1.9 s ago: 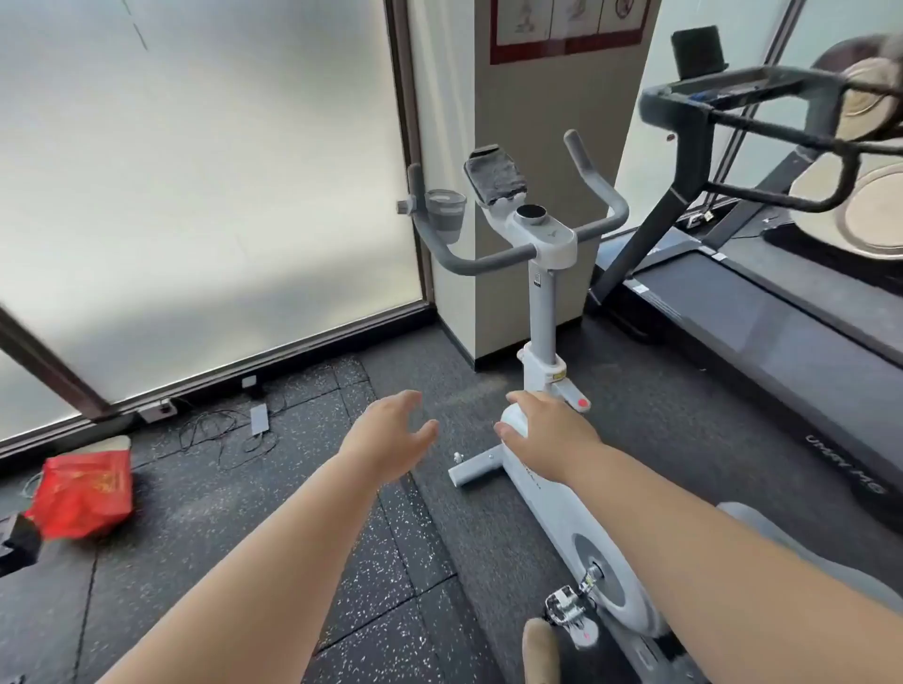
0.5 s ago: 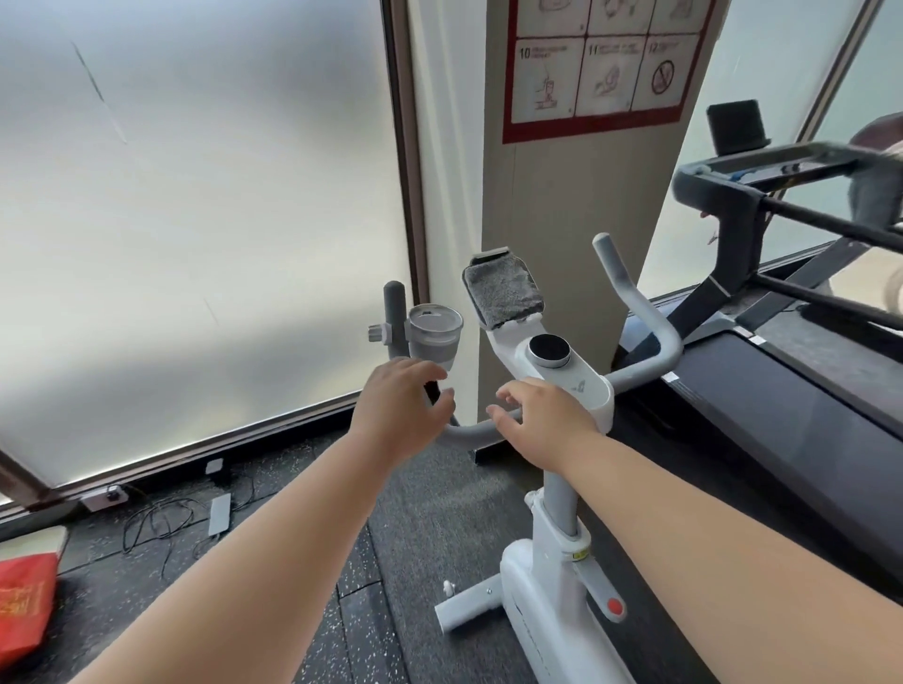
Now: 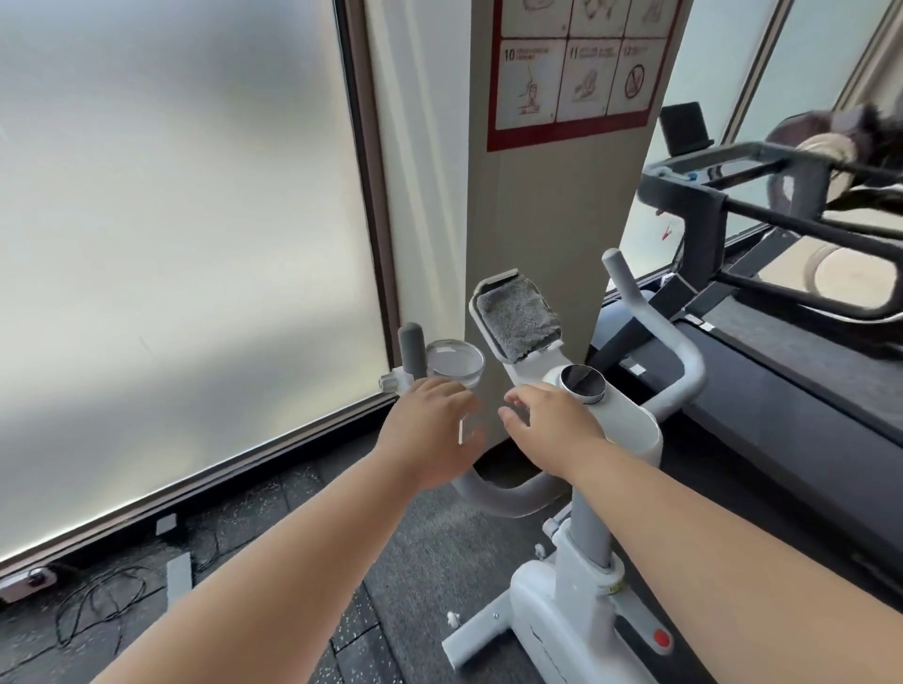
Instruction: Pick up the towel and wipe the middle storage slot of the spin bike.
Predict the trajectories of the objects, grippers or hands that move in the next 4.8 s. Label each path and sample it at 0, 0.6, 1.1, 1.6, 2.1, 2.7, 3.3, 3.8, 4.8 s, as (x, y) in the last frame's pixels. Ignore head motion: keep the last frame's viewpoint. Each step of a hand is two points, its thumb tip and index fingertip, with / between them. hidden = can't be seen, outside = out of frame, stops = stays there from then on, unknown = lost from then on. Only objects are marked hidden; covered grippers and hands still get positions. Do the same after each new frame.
small gray towel: (518, 316) (518, 316) (507, 303) (500, 324) (534, 393) (609, 436) (602, 442) (588, 451) (587, 447)
left hand: (482, 425)/(476, 415) (484, 398)/(473, 397) (488, 372)/(476, 371) (493, 370)/(479, 370) (501, 426)/(492, 427) (554, 475)/(533, 475) (569, 484)/(531, 480) (567, 485)/(534, 478) (566, 484)/(526, 485)
right hand: (503, 407)/(506, 402) (503, 359)/(508, 344) (493, 330)/(502, 301) (514, 347)/(510, 338) (561, 406)/(549, 393) (630, 451)/(619, 434) (621, 465)/(607, 430) (604, 470)/(588, 435) (605, 458)/(586, 435)

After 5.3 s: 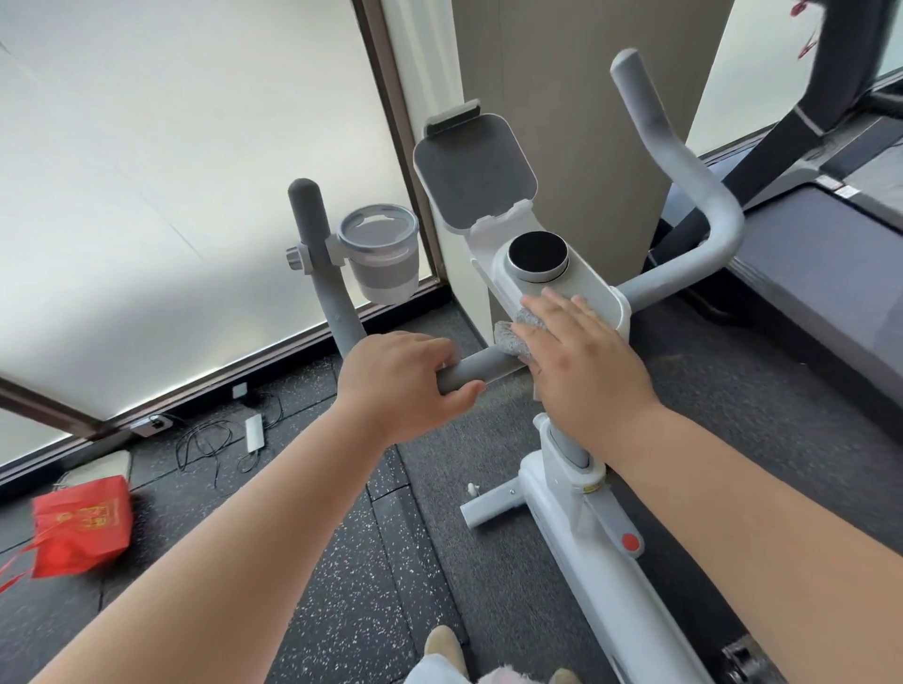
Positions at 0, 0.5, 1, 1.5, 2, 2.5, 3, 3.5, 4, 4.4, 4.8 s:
small gray towel: (518, 336) (508, 338) (509, 338) (504, 352) (490, 348) (508, 337) (483, 342) (468, 337) (462, 351) (471, 375) (464, 364)
left hand: (477, 380)/(441, 373) (476, 382)/(446, 370) (473, 382)/(445, 372) (467, 379)/(439, 376) (460, 379)/(429, 381) (439, 354)/(415, 357) (405, 327)/(397, 338) (403, 329)/(398, 340) (398, 325)/(390, 335) (399, 322)/(387, 332) (399, 321)/(382, 329)
right hand: (538, 349)/(525, 329) (523, 350)/(523, 330) (518, 352)/(526, 323) (516, 362)/(509, 329) (506, 353)/(507, 328) (539, 357)/(523, 318) (495, 346)/(503, 336) (477, 345)/(483, 328) (443, 340)/(477, 347) (462, 327)/(498, 348) (447, 335)/(489, 354)

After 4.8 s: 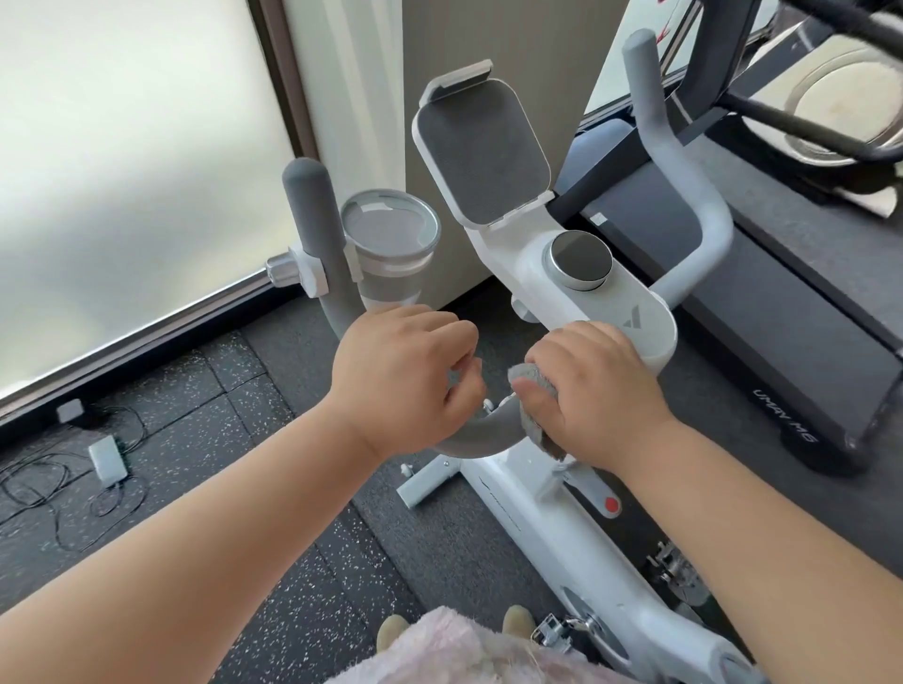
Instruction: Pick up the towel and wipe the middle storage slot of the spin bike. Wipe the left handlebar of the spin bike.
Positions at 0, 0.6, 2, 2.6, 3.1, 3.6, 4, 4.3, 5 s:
small gray towel: (531, 392) (525, 390) (529, 402) (536, 402) (511, 410) (506, 427) (537, 400) (512, 363) (528, 380)
left hand: (467, 356)/(445, 367) (463, 360)/(441, 370) (461, 362)/(445, 377) (460, 364)/(442, 376) (460, 362)/(443, 375) (450, 365)/(443, 373) (449, 361)/(443, 370) (450, 366)/(448, 372) (451, 359)/(447, 359)
right hand: (518, 365)/(545, 374) (533, 383)/(533, 361) (556, 382)/(561, 385) (591, 350)/(562, 379) (560, 378)/(549, 400) (505, 398)/(531, 400) (514, 419)/(590, 375) (522, 372)/(542, 320) (532, 406)/(523, 362)

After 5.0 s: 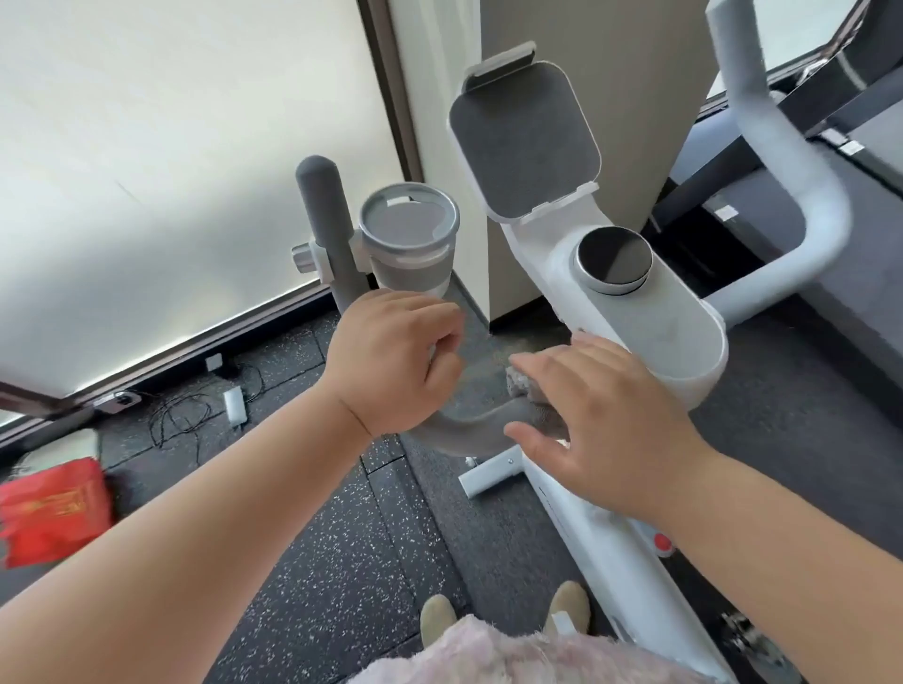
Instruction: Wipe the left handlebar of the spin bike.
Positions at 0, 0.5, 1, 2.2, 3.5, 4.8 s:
small gray towel: (526, 385) (585, 352) (485, 429) (460, 440) (387, 374) (376, 369)
left hand: (441, 353)/(439, 353) (440, 348)/(441, 350) (441, 348)/(439, 349) (433, 341)/(430, 341) (380, 212)/(377, 230) (362, 163)/(371, 177)
right hand: (524, 412)/(526, 365) (518, 459)/(501, 396) (470, 471)/(482, 395) (482, 454)/(480, 410) (360, 385)/(426, 350) (351, 347)/(411, 359)

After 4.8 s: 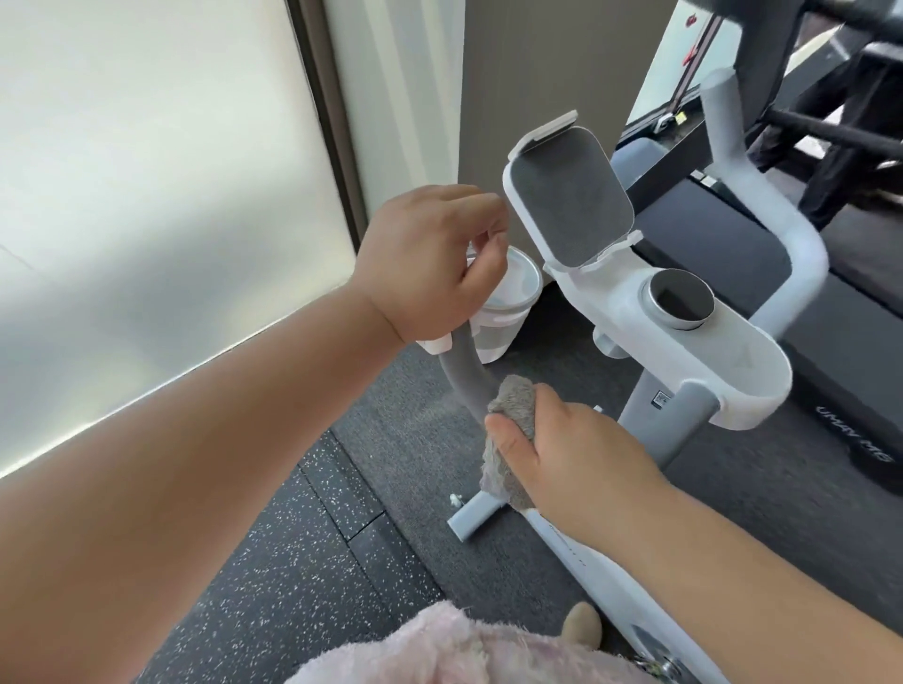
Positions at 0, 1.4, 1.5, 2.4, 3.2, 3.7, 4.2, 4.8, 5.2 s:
small gray towel: (511, 437) (493, 418) (493, 414) (497, 404) (531, 283) (445, 272) (439, 273) (418, 289) (417, 297)
left hand: (496, 233)/(492, 245) (485, 231)/(480, 249) (485, 231)/(480, 249) (486, 228)/(478, 248) (503, 395)/(443, 365) (538, 403)/(483, 374) (536, 399)/(482, 378) (523, 401)/(469, 380) (523, 403)/(469, 381)
right hand: (495, 419)/(532, 419) (476, 456)/(499, 365) (477, 444)/(497, 359) (475, 416)/(470, 403) (543, 301)/(517, 203) (447, 272)/(433, 195) (440, 282)/(433, 199) (411, 287)/(399, 203) (413, 294)/(387, 219)

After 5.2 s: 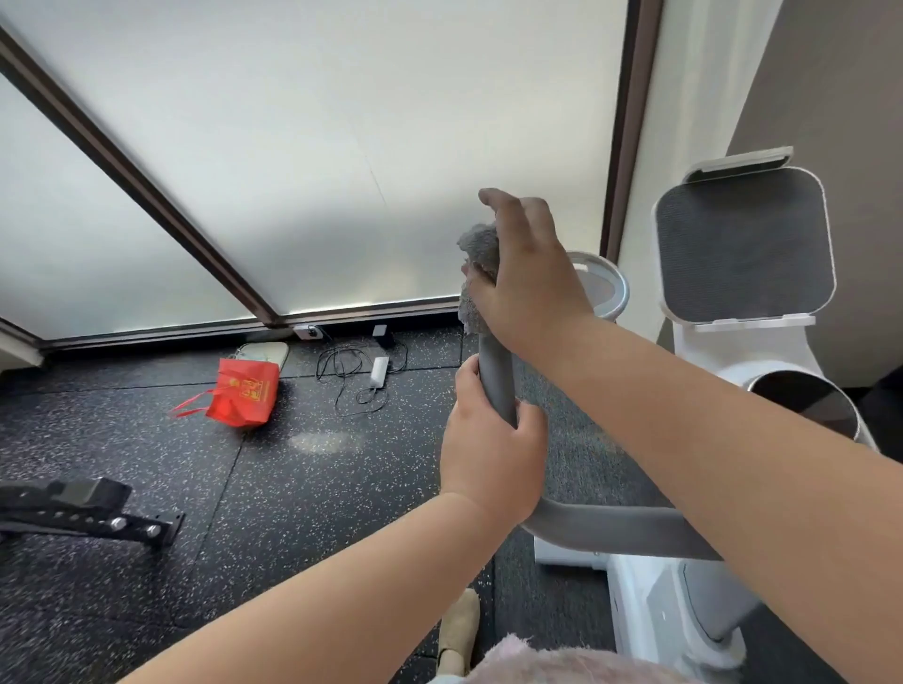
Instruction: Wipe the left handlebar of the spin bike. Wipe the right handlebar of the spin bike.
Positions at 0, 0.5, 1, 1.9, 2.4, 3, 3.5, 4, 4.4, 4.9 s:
small gray towel: (478, 268) (495, 260) (511, 251) (478, 261) (493, 220) (596, 433) (680, 571) outside outside outside
left hand: (525, 401)/(495, 358) (527, 403)/(499, 360) (526, 402)/(503, 361) (520, 401)/(503, 365) (519, 403)/(503, 362) (512, 395)/(483, 346) (546, 417)/(563, 396) (741, 490)/(737, 464) outside outside
right hand: (472, 263)/(481, 201) (489, 248)/(522, 200) (521, 241)/(497, 214) (487, 246)/(460, 210) (501, 233)/(491, 187) (612, 456)/(572, 375) (724, 572)/(689, 547) outside outside outside

